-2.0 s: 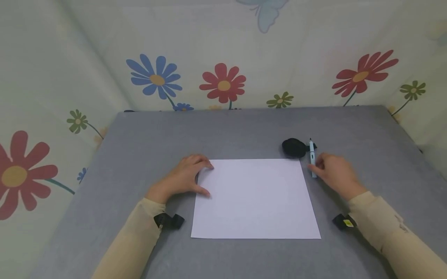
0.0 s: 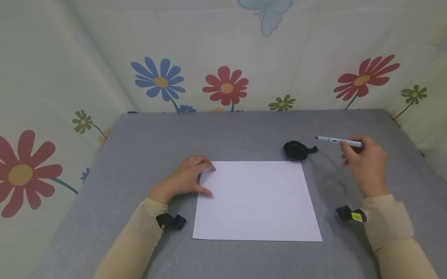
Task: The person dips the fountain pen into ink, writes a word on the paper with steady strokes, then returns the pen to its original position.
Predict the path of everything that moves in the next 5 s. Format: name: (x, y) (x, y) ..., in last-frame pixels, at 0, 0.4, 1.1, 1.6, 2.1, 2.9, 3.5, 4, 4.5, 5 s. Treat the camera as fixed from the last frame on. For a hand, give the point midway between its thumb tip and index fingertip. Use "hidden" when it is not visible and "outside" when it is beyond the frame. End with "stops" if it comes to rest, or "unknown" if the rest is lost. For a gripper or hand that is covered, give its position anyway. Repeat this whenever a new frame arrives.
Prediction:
light blue fountain pen: (339, 141) (339, 137) (331, 133) (327, 134) (332, 135) (327, 135) (322, 140) (320, 144) (321, 145) (319, 149)
right hand: (336, 142) (336, 135) (329, 129) (323, 130) (320, 129) (316, 129) (312, 136) (306, 142) (307, 143) (306, 147)

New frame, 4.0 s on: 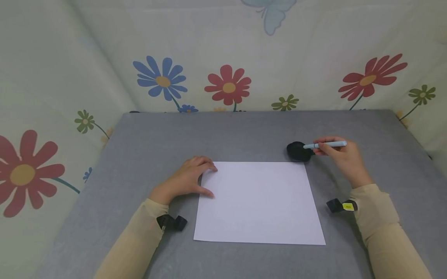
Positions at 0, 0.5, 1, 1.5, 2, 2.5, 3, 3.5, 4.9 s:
light blue fountain pen: (324, 145) (325, 146) (322, 150) (322, 151) (326, 148) (327, 147) (328, 144) (329, 142) (304, 150)
right hand: (310, 143) (311, 144) (309, 148) (309, 149) (311, 146) (311, 146) (313, 142) (314, 139) (283, 149)

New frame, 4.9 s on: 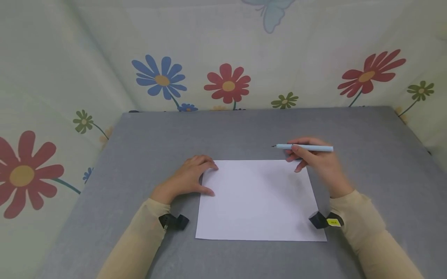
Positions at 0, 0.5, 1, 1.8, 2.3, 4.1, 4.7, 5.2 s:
light blue fountain pen: (303, 147) (285, 156) (274, 164) (270, 170) stops
right hand: (282, 146) (265, 157) (257, 165) (253, 172) stops

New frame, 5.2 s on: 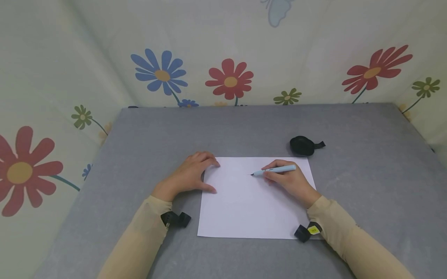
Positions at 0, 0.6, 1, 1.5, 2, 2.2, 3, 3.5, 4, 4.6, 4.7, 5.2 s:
light blue fountain pen: (274, 170) (276, 170) (278, 170) (279, 170) (282, 170) (284, 170) (287, 170) (289, 170) (291, 170) (294, 167) stops
right hand: (258, 172) (260, 172) (262, 172) (263, 172) (266, 172) (267, 171) (270, 172) (272, 171) (274, 171) (276, 167) stops

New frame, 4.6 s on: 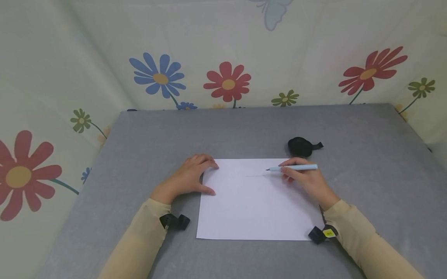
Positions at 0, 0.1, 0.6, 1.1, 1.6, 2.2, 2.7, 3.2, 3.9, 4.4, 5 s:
light blue fountain pen: (292, 168) (292, 167) (294, 166) (287, 166) (279, 169) (278, 171) (277, 172) (277, 172) stops
right hand: (274, 168) (275, 167) (274, 165) (267, 164) (262, 166) (261, 169) (260, 169) (260, 170) (260, 171) stops

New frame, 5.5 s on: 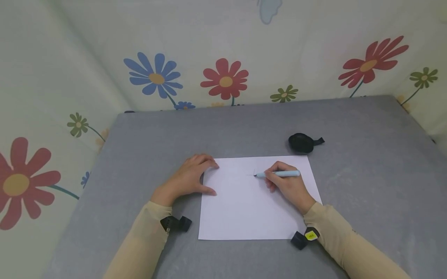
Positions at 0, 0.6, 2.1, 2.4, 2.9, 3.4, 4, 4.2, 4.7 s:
light blue fountain pen: (277, 174) (277, 176) (271, 182) (270, 182) (272, 180) (276, 176) stops
right hand: (260, 174) (259, 176) (254, 182) (253, 183) (254, 180) (258, 175) stops

